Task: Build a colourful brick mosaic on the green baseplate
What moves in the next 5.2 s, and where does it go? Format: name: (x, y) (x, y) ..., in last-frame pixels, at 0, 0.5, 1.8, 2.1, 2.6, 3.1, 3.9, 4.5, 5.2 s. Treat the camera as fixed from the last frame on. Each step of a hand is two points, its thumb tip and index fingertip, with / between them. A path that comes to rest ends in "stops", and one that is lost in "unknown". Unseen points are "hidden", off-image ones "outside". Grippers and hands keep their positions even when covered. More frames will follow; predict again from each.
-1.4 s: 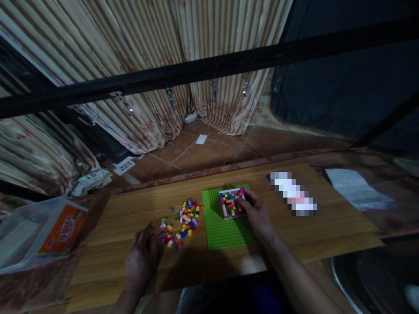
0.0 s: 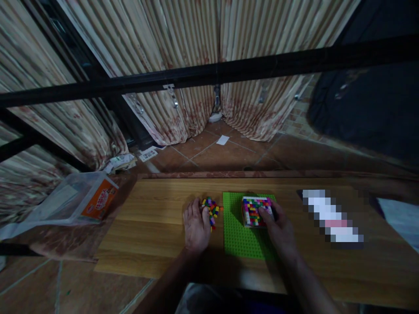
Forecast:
small pinkish-red brick: hidden hidden hidden hidden hidden hidden (216, 225) (226, 233) (278, 219)
left hand: (205, 209)/(201, 199) (184, 202)/(185, 194) (185, 189)/(182, 186) (186, 189)/(182, 186) (186, 188)/(182, 185) (185, 189)/(183, 186) (185, 191)/(183, 187) (179, 195)/(177, 189) (197, 225)/(196, 218)
right hand: (262, 207)/(265, 200) (263, 207)/(264, 200) (286, 210)/(273, 204) (286, 211)/(274, 205) (284, 213)/(275, 206) (287, 213)/(278, 207) (220, 229)/(215, 227) (228, 236)/(225, 235) (282, 224)/(277, 219)

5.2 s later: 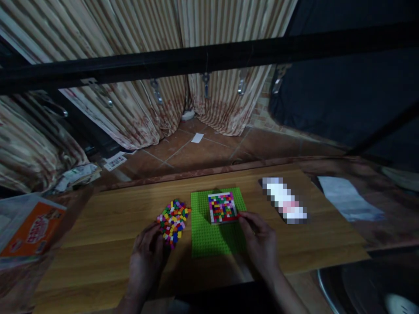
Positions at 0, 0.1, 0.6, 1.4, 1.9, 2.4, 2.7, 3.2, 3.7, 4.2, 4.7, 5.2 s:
small pinkish-red brick: (238, 215) (239, 213) (246, 211) (226, 199) (223, 199) (231, 198) (231, 196) (232, 197) (232, 197) stops
right hand: (242, 219)/(238, 214) (243, 218)/(239, 214) (249, 218)/(248, 214) (230, 204)/(225, 200) (227, 203)/(224, 197) (233, 202)/(233, 196) (229, 200)/(232, 192) (227, 200)/(230, 192) (227, 200)/(229, 192) (225, 196)/(228, 189) stops

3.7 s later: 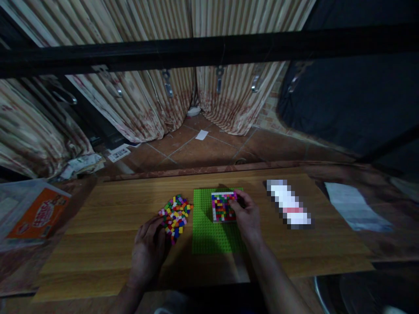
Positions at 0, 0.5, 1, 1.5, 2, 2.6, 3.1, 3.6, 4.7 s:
left hand: (164, 231)/(165, 222) (165, 232)/(166, 225) (163, 231)/(164, 222) (161, 232)/(163, 222) (211, 193)/(214, 188) (215, 202)/(218, 190) (216, 202)/(219, 194) (218, 197)/(219, 193) (215, 191)/(220, 192)
right hand: (230, 199)/(233, 192) (229, 195)/(232, 189) (227, 195)/(229, 190) (229, 194)/(230, 189) (229, 193)/(225, 186) (230, 201)/(226, 187) (229, 201)/(225, 188) (228, 195)/(225, 188) (234, 190)/(226, 188)

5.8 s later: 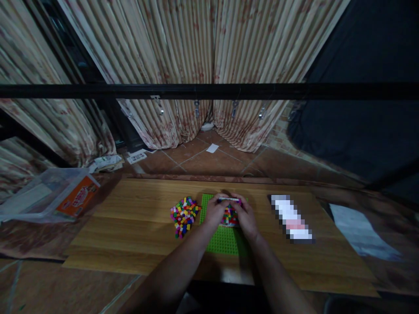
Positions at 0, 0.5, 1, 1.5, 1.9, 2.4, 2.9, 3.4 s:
right hand: (232, 200)/(231, 195) (230, 200)/(230, 198) (237, 198)/(233, 194) stops

